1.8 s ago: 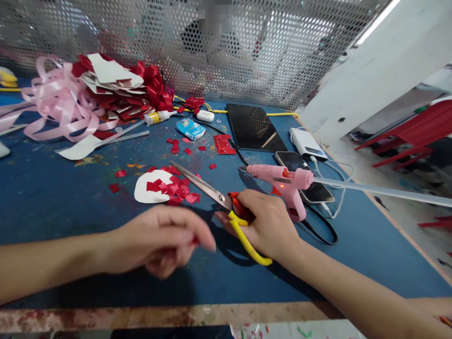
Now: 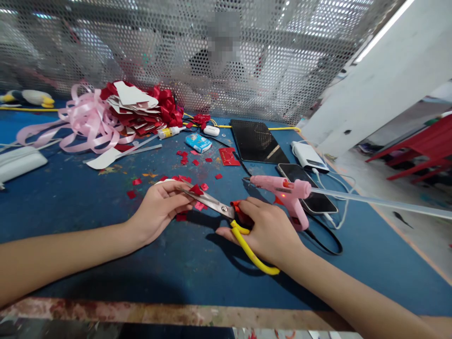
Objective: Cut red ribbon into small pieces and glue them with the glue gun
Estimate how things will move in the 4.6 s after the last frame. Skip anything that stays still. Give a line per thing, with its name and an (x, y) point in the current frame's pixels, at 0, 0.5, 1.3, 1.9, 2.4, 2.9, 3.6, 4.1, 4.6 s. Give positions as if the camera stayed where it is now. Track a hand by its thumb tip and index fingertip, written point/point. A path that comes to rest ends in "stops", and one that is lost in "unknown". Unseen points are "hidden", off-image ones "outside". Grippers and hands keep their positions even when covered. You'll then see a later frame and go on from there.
scissors with yellow and red handles: (231, 213) (231, 210) (234, 208) (229, 214) (230, 215) (231, 208) (225, 218) stops
white oval card: (162, 182) (162, 182) (162, 182) (162, 182) (162, 182) (162, 182) (168, 193) (164, 188) (167, 175)
left hand: (196, 196)/(193, 190) (194, 191)/(190, 187) (194, 191)/(189, 187) (195, 197)/(190, 193) (194, 197)/(190, 192) (195, 201)/(190, 200) (167, 211)/(163, 167) (166, 201)/(166, 169) (163, 178)/(160, 168)
right hand: (217, 227)/(241, 224) (219, 219)/(247, 225) (218, 226)/(239, 211) (217, 229)/(237, 220) (216, 227)/(242, 226) (219, 218)/(245, 224) (219, 224)/(242, 227) (222, 229)/(242, 228) (220, 231)/(242, 230)

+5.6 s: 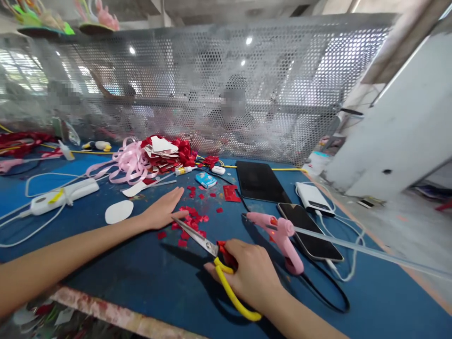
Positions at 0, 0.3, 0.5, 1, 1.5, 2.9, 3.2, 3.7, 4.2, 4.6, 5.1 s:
scissors with yellow and red handles: (215, 251) (213, 254) (213, 255) (212, 256) (211, 257) (211, 261) (211, 258) (211, 255) stops
pile of red ribbon snippets: (189, 224) (189, 223) (188, 224) (187, 223) (186, 225) (182, 228) (182, 228) (182, 228) (182, 228) (182, 228) (181, 235)
left hand: (188, 210)/(183, 190) (199, 196)/(200, 185) (192, 209)/(201, 201) (203, 188)/(207, 187) (192, 209)/(202, 219) (202, 196)/(198, 199) (196, 196)/(200, 193) (204, 199)/(202, 202) (211, 199)/(206, 199) (215, 193)/(214, 190) (214, 225)/(224, 221)
right hand: (207, 262)/(229, 264) (207, 266)/(229, 267) (208, 268)/(228, 267) (205, 270)/(225, 267) (203, 271)/(226, 268) (205, 271)/(225, 268) (204, 270)/(225, 266) (205, 267)/(227, 265) stops

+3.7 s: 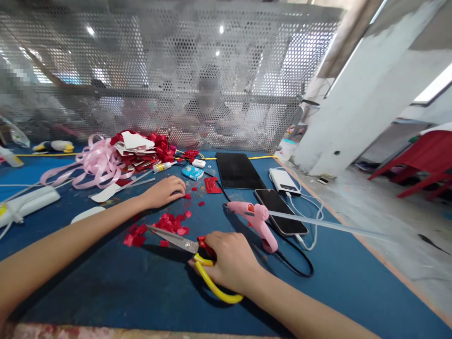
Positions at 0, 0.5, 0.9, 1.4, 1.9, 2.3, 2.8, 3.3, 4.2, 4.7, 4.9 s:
scissors with yellow and red handles: (196, 249) (196, 247) (196, 248) (196, 248) (196, 249) (196, 250) (197, 249) (197, 247) (200, 241) stops
pile of red ribbon snippets: (162, 227) (162, 227) (162, 227) (163, 234) (151, 231) stops
left hand: (186, 194)/(185, 196) (194, 192)/(189, 193) (197, 186)/(197, 183) (197, 218)/(207, 212) (157, 198)/(162, 197) (161, 210)/(169, 212) unknown
right hand: (190, 262)/(212, 255) (190, 261)/(213, 255) (190, 260)/(212, 256) (191, 260)/(213, 256) (191, 260)/(212, 256) (191, 260)/(211, 256) (191, 257)/(211, 254) (191, 255)/(211, 254) (198, 250)/(216, 250) stops

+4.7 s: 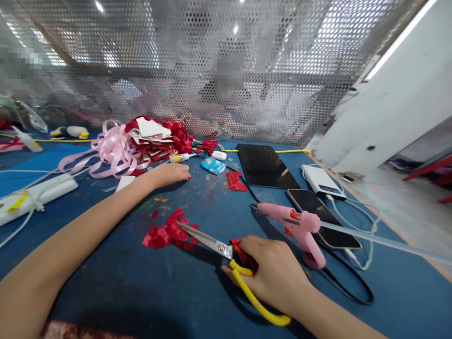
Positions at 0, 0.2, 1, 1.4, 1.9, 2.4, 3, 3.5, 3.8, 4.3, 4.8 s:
scissors with yellow and red handles: (230, 252) (229, 253) (227, 249) (228, 253) (228, 253) (226, 254) (227, 253) (227, 253) (227, 253) (229, 250) (234, 241)
left hand: (185, 178)/(188, 180) (185, 177)/(187, 181) (192, 173)/(193, 170) (177, 151)/(173, 164) (185, 172)/(183, 174) (179, 170)/(180, 174) (182, 171)/(183, 174) (184, 170)/(184, 174) (181, 169)/(185, 170) stops
right hand: (226, 261)/(247, 264) (225, 261)/(246, 264) (222, 257)/(244, 261) (224, 259)/(243, 261) (224, 258)/(243, 262) (223, 259)/(243, 263) (224, 259)/(242, 262) (223, 259)/(240, 259) (223, 259)/(242, 262) (225, 257)/(245, 261) (232, 248)/(251, 257)

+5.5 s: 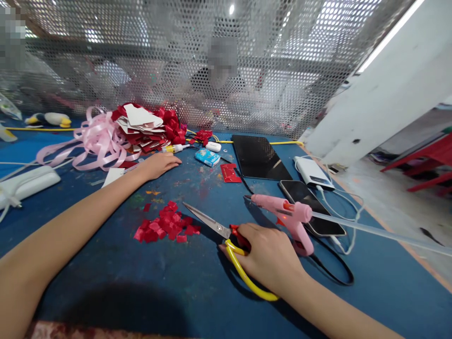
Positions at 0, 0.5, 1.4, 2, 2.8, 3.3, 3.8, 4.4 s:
scissors with yellow and red handles: (228, 234) (227, 234) (228, 234) (227, 233) (222, 236) (226, 217) (226, 228) (228, 227)
left hand: (177, 163)/(181, 163) (176, 170)/(178, 164) (177, 161)/(176, 166) (179, 160)/(179, 155) (204, 160)/(204, 154) unknown
right hand: (226, 240)/(243, 246) (226, 239)/(245, 247) (225, 240)/(242, 244) (227, 240)/(242, 245) (227, 249)/(242, 244) (231, 234)/(241, 232) (281, 271)/(284, 274) (346, 251)/(352, 229)

